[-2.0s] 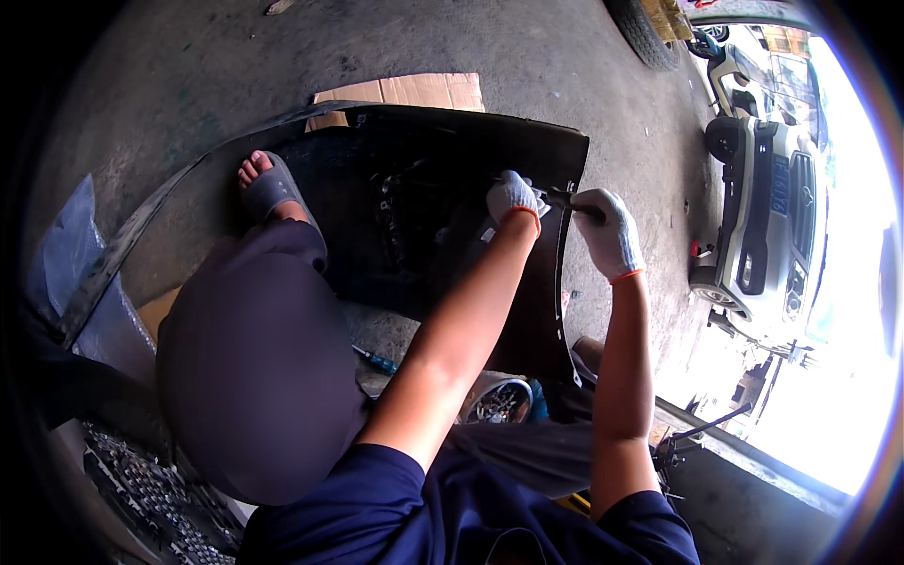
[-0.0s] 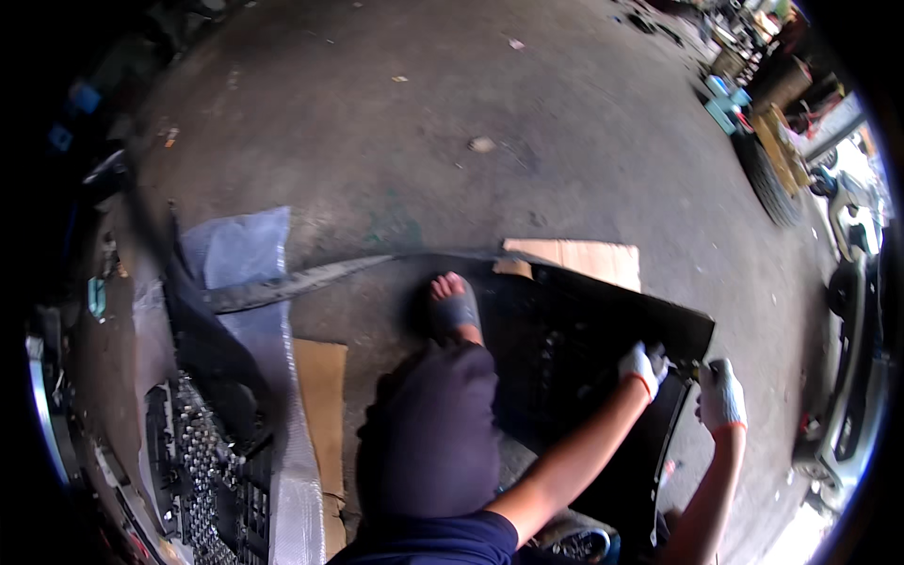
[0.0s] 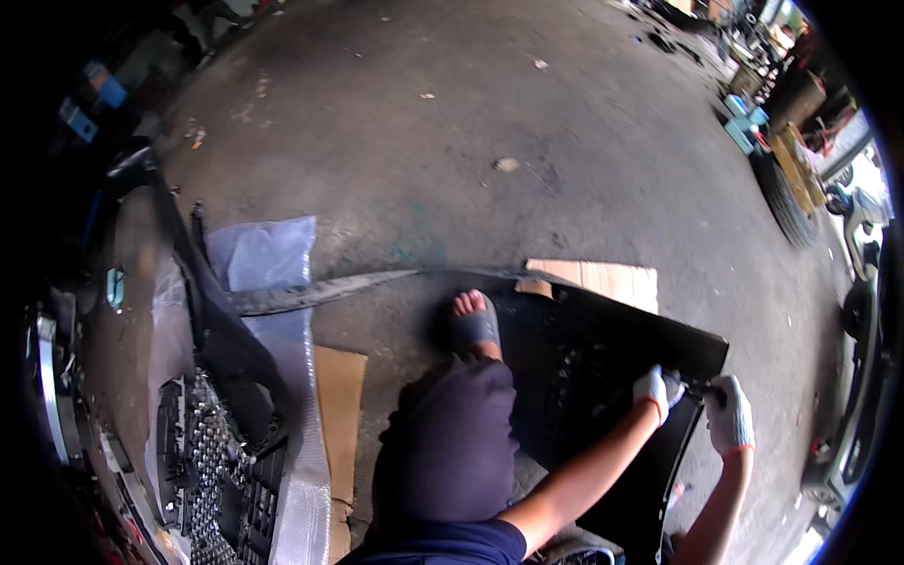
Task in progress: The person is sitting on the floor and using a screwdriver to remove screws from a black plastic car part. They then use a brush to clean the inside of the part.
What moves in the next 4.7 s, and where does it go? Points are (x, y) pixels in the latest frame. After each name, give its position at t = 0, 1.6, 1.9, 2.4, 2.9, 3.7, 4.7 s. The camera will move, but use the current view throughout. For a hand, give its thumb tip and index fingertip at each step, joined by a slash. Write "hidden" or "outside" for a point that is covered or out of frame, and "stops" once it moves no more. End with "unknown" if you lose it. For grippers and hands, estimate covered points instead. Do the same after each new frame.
gray plastic trim panel: (650, 416) (650, 416) (650, 416) (650, 416) (650, 416) (667, 441) (657, 438)
dark green and yellow screwdriver: (706, 390) (796, 496) (797, 521) (802, 531) (795, 529) (795, 515) (788, 514)
left hand: (657, 363)/(666, 369) (722, 418)/(728, 411) (706, 462)/(712, 459) (723, 439)/(726, 425) (611, 353)/(618, 353) (646, 482)/(655, 467) (639, 470)/(660, 448)
right hand: (713, 396)/(719, 391) (789, 522)/(787, 509) (786, 544)/(783, 533) (789, 556)/(786, 541) (783, 559)/(777, 544) (783, 549)/(777, 528) (781, 546)/(772, 531)

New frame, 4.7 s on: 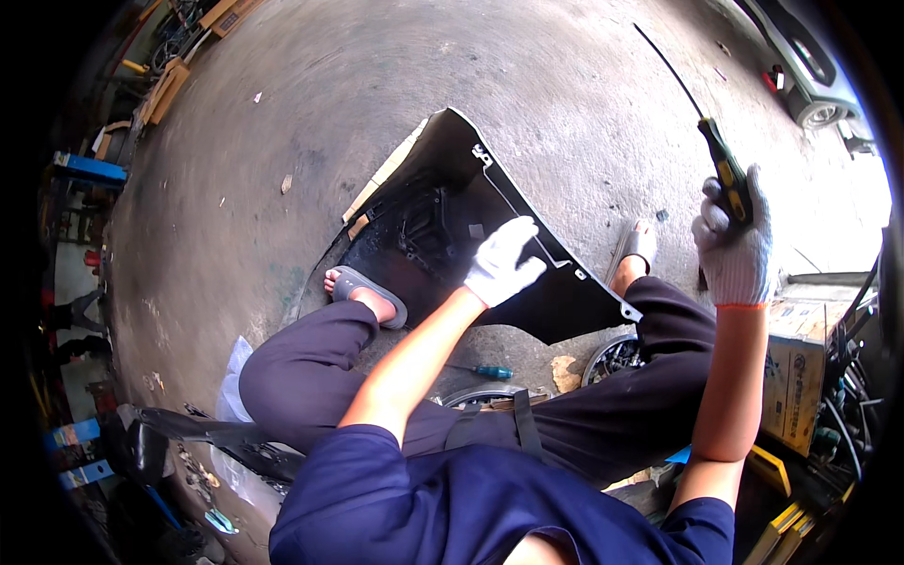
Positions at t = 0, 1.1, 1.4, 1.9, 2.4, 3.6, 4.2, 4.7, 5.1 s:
gray plastic trim panel: (487, 226) (486, 236) (483, 237) (491, 251) (488, 250) (447, 272) (419, 239) (470, 211) (571, 76)
dark green and yellow screwdriver: (709, 131) (686, 127) (675, 130) (664, 128) (561, 229) (545, 237) (547, 186) (629, 136) (748, 159)
left hand: (529, 257)/(521, 225) (446, 240)/(449, 244) (431, 237)/(440, 246) (437, 240)/(449, 255) (438, 235)/(444, 251) (402, 206)/(397, 190) (276, 179)/(304, 162) (328, 168)/(348, 156) (484, 65)/(489, 39)
right hand: (755, 170)/(717, 167) (738, 162)/(701, 167) (732, 161)/(695, 170) (719, 163)/(682, 175) (562, 249)/(573, 240) (559, 257)/(557, 250) (525, 206)/(521, 224) (596, 150)/(593, 159) (759, 132)/(757, 130)

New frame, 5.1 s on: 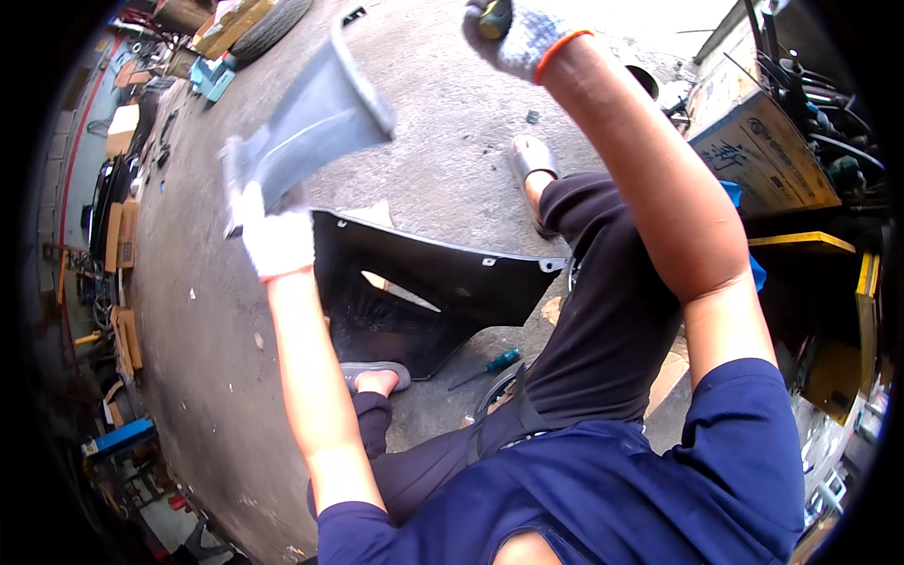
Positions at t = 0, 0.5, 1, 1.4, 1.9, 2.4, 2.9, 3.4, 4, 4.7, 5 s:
large black plastic bumper section: (410, 297) (410, 297) (410, 297) (410, 297) (410, 297) (347, 317) (332, 288) (339, 281) (346, 263) stops
gray plastic trim panel: (311, 124) (433, 55) (459, 104) stops
dark green and yellow screwdriver: (494, 17) outside outside (443, 8) (480, 245) (448, 214) (425, 196) (431, 290) (441, 329) (458, 325) (458, 325)
teal-handled screwdriver: (492, 367) (492, 367) (492, 367) (492, 367) (492, 367) (492, 367) (492, 367) (492, 367) (492, 367) (492, 367) (487, 345)
left hand: (254, 185)/(247, 160) (454, 77)/(437, 73) (447, 134)/(438, 123) (307, 310)/(286, 272) (320, 361)/(312, 359) (303, 377)/(298, 370) (301, 373)/(289, 355) (293, 337)/(287, 325) (346, 398)/(344, 379) (323, 392)/(314, 372) (376, 374)/(377, 361)
right hand: outside outside outside/(436, 3) (408, 49)/(415, 60) (498, 261)/(499, 250) (467, 211)/(471, 202) (436, 190)/(435, 182) (449, 304)/(435, 285) (479, 319)/(469, 307) (523, 327)/(525, 320) (500, 334)/(494, 328)

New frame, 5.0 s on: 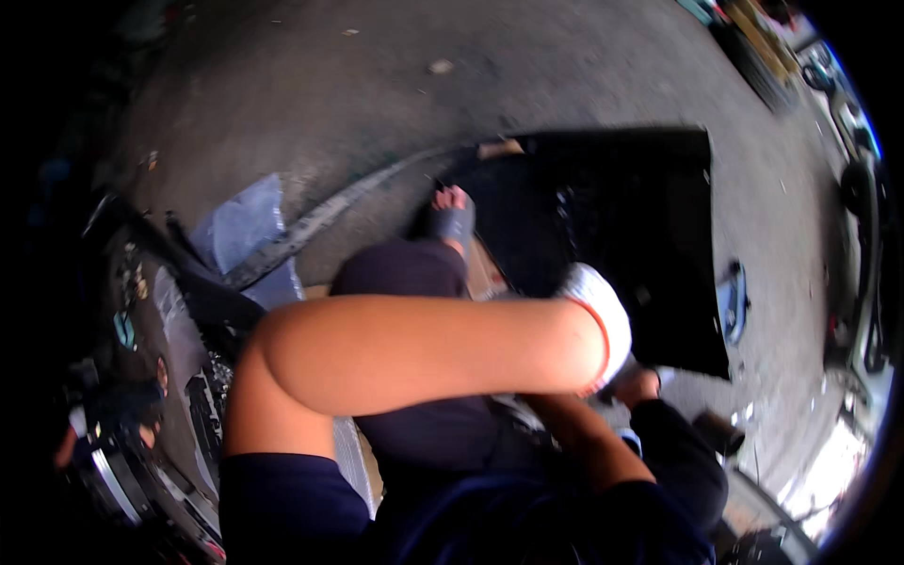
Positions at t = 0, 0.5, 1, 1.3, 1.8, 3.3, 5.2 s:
large black plastic bumper section: (607, 226) (607, 226) (607, 226) (603, 235) (570, 231) (614, 241) (614, 241)
dark green and yellow screwdriver: (559, 357) (559, 357) (559, 357) (559, 357) (559, 357) (539, 367) (658, 305)
teal-handled screwdriver: (514, 367) (529, 342) (694, 327) (685, 375) (674, 398) (569, 345) (569, 345)
left hand: (580, 360)/(578, 343) (593, 330)/(596, 306) (533, 328)/(533, 308) (541, 172)/(535, 168) (496, 133)/(478, 135) (535, 415)/(535, 388) (531, 395)/(541, 370)
right hand: (525, 373)/(525, 362) (515, 382)/(517, 367) (689, 379)/(679, 342) (678, 417)/(672, 394) (668, 437)/(665, 412) (542, 375)/(544, 368) (649, 313)/(645, 304)

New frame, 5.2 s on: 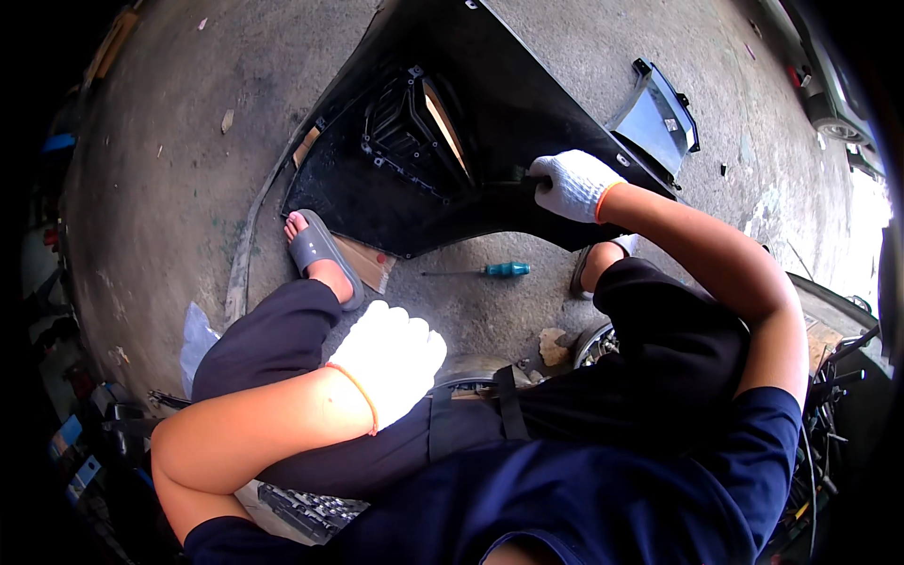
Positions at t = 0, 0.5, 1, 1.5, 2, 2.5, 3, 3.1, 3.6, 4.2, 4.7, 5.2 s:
left hand: (425, 376)/(422, 344) (424, 378)/(422, 346) (426, 380)/(422, 347) (425, 381)/(419, 348) (420, 389)/(408, 363) (415, 398)/(407, 366) (406, 395)/(397, 363) (410, 404)/(403, 370) (393, 412)/(391, 368) (406, 406)/(402, 368) (388, 413)/(385, 374) (400, 399)/(396, 361)
right hand: (544, 187)/(537, 178) (549, 187)/(541, 175) (548, 190)/(538, 178) (534, 186)/(537, 171) (545, 186)/(548, 179) (537, 174)/(547, 171) (530, 167)/(541, 179) (533, 174)/(546, 185) (541, 180)/(552, 182) (532, 177)/(539, 187) (535, 180)/(549, 178) (524, 183)/(519, 175)

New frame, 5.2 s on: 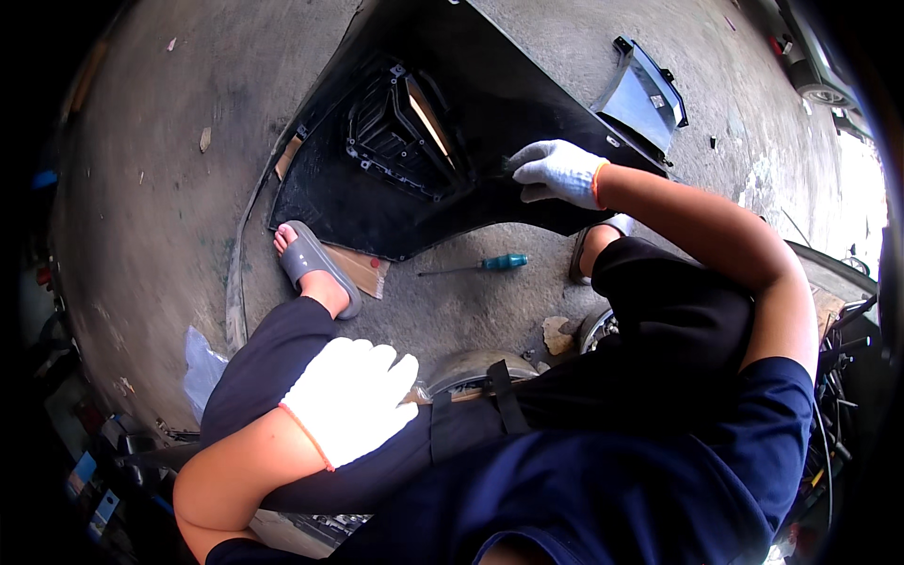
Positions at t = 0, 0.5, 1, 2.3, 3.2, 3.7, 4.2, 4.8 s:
left hand: (410, 409)/(402, 369) (420, 382)/(407, 347) (422, 386)/(409, 352) (427, 384)/(414, 348) (442, 366)/(431, 331) (428, 360)/(413, 329) (432, 365)/(419, 332) (428, 380)/(413, 345)
right hand: (516, 173)/(509, 165) (519, 180)/(539, 190) (530, 179)/(531, 174) (533, 183)/(538, 177) (534, 165)/(539, 156) (518, 152)/(527, 155) (531, 166)/(524, 150) (525, 171)/(529, 185)

